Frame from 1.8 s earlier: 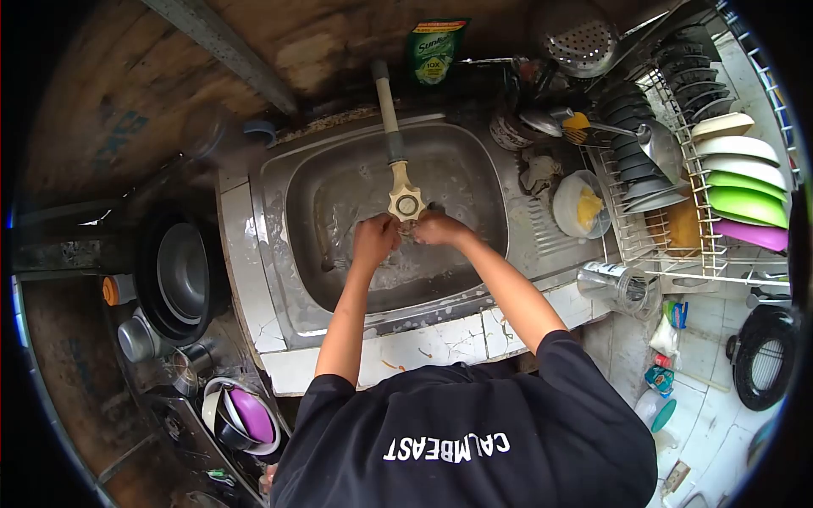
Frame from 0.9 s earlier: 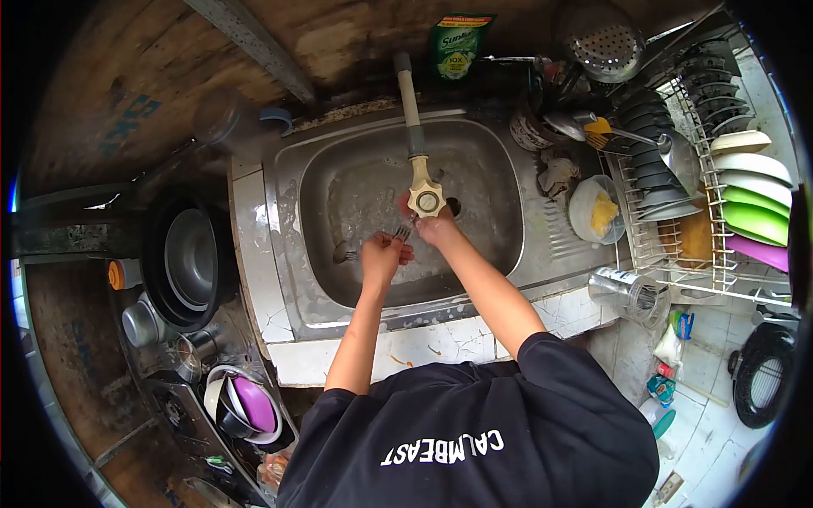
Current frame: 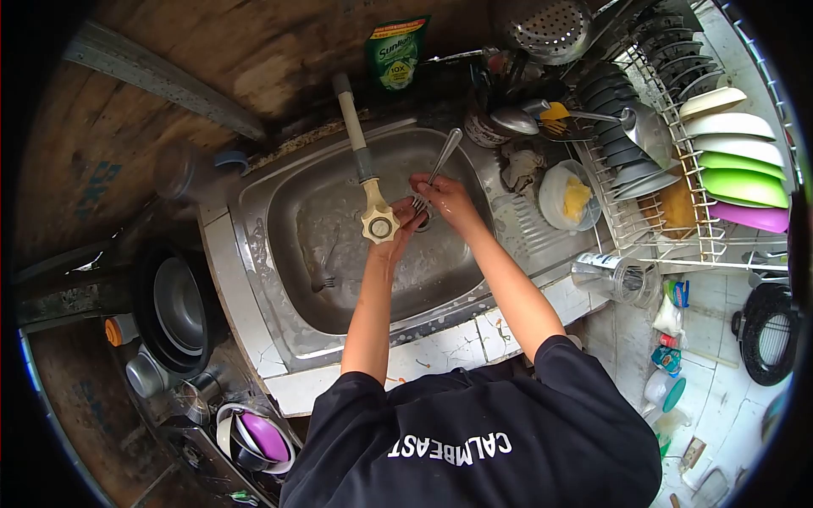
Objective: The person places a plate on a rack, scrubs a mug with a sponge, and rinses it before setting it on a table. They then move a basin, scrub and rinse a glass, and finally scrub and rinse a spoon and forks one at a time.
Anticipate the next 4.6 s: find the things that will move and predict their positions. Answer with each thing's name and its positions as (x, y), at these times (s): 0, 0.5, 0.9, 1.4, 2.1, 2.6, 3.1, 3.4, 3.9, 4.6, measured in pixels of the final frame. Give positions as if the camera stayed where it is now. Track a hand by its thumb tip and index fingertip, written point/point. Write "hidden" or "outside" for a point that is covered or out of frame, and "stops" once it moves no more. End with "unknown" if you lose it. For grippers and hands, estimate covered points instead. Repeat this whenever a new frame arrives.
metal fork: (436, 170) (364, 259) (363, 252) (374, 245) (447, 194) (686, 281) (646, 293) (630, 296) hidden hidden
metal fork: (327, 263) (327, 263) (327, 263) (327, 263) (327, 263) (327, 263) (368, 281) (371, 286) (410, 239) (375, 240)
left hand: (405, 206)/(405, 201) (349, 303)/(348, 300) (352, 290)/(351, 289) (367, 282)/(356, 279) (405, 233)/(409, 233) (339, 284)/(334, 274) (338, 287)/(338, 280) (342, 284)/(342, 284) (397, 233)/(398, 235) (340, 238)/(340, 235)
right hand: (419, 188)/(414, 178) (383, 202)/(370, 201) (365, 225)/(361, 224) (382, 215)/(376, 215) (450, 207)/(443, 215) (717, 302)/(712, 313) (671, 294)/(668, 296) (671, 284)/(666, 268) (426, 244)/(426, 233) (395, 235)/(393, 238)

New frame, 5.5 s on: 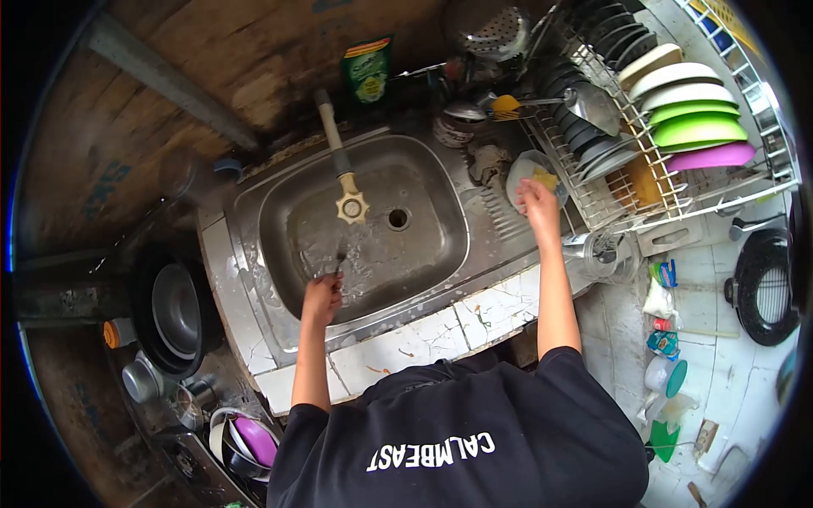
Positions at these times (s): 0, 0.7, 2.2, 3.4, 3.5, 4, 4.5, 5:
metal fork: (339, 260) (306, 272) (317, 311) (284, 299) (286, 284) (267, 250) (273, 260) (384, 233)
yellow and green sponge: (544, 180) (543, 186) (330, 271) (308, 284) (308, 280) (321, 264) (363, 276) (549, 173)
left hand: (335, 278)/(341, 277) (310, 294)/(313, 275) (323, 324)/(320, 316) (299, 314)/(296, 309) (311, 306)/(313, 309) (233, 227)/(238, 233) (235, 250)/(240, 254) (350, 241)/(354, 239)
right hand: (523, 190)/(520, 181) (539, 172)/(538, 170) (347, 283)/(325, 267) (289, 260)/(282, 275) (287, 268)/(286, 278) (299, 268)/(306, 275) (349, 286)/(355, 278) (543, 176)/(548, 168)

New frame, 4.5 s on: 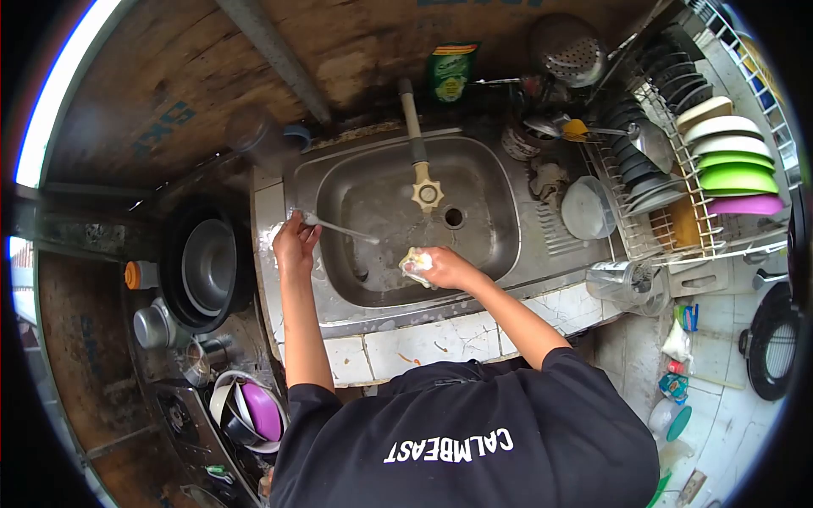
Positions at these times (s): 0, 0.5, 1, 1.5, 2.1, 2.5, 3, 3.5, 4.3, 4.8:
metal fork: (337, 229) (451, 222) (448, 194) (421, 226) (411, 217) (444, 198) (416, 217) (409, 228) (467, 192) (448, 221)
yellow and green sponge: (417, 264) (601, 200) (590, 208) stops
left hand: (295, 213)/(300, 218) (410, 229)/(413, 227) (423, 235)/(426, 234) (408, 259)/(411, 260) (403, 250)/(406, 250) (422, 239)/(419, 235) (406, 245)/(405, 245) (402, 258)/(400, 260) (433, 213)/(431, 207) (400, 234)/(395, 235)
right hand: (407, 268)/(412, 263) (599, 200)/(603, 194) (437, 202)/(429, 204) (417, 205)/(408, 207) (418, 189)/(407, 190) (446, 200)/(440, 195) (423, 202)/(412, 202) (413, 221)/(408, 222) (498, 193)/(495, 188) (491, 236)/(487, 229)

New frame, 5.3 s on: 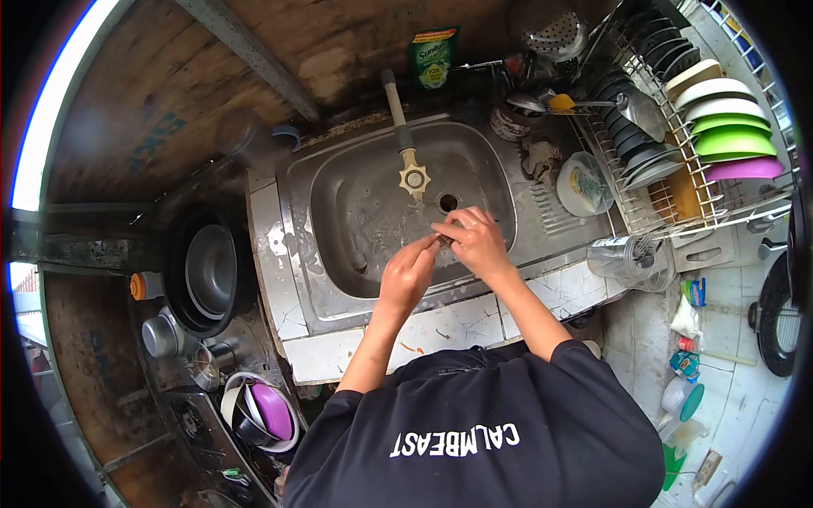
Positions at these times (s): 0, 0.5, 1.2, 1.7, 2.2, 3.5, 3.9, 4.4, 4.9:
metal fork: (443, 237) (660, 249) hidden hidden hidden hidden hidden hidden hidden
metal spoon: (354, 249) (354, 249) (365, 247) (400, 258) (426, 250) (441, 232) (449, 240) (444, 236) (450, 252)
yellow and green sponge: (586, 184) (586, 184) (586, 184) (574, 182) (580, 178) (465, 201) (466, 216) (485, 191) (473, 223)
left hand: (433, 255)/(435, 247) (352, 244)/(357, 238) (359, 242)/(359, 239) (397, 267)/(399, 259) (420, 267)/(424, 251) (438, 253)/(439, 234) (445, 257)/(449, 239) (439, 260)/(442, 244) (451, 267)/(451, 261)
right hand: (451, 242)/(438, 228) (693, 233)/(695, 219) (663, 230)/(667, 221) (567, 188)/(582, 173) (582, 178)/(578, 162) (467, 215)/(461, 188) (469, 230)/(463, 218) (482, 198)/(480, 183) (463, 222)/(466, 213)

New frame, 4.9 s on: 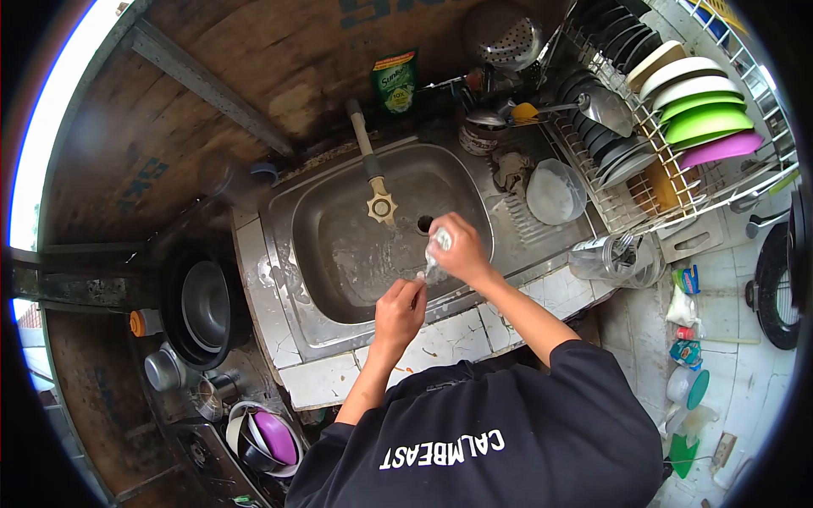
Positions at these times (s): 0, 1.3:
metal spoon: (422, 274) (443, 207)
yellow and green sponge: (440, 245) (461, 222)
left hand: (423, 289)/(422, 284) (427, 191)/(431, 195)
right hand: (431, 245)/(432, 236) (431, 205)/(441, 224)

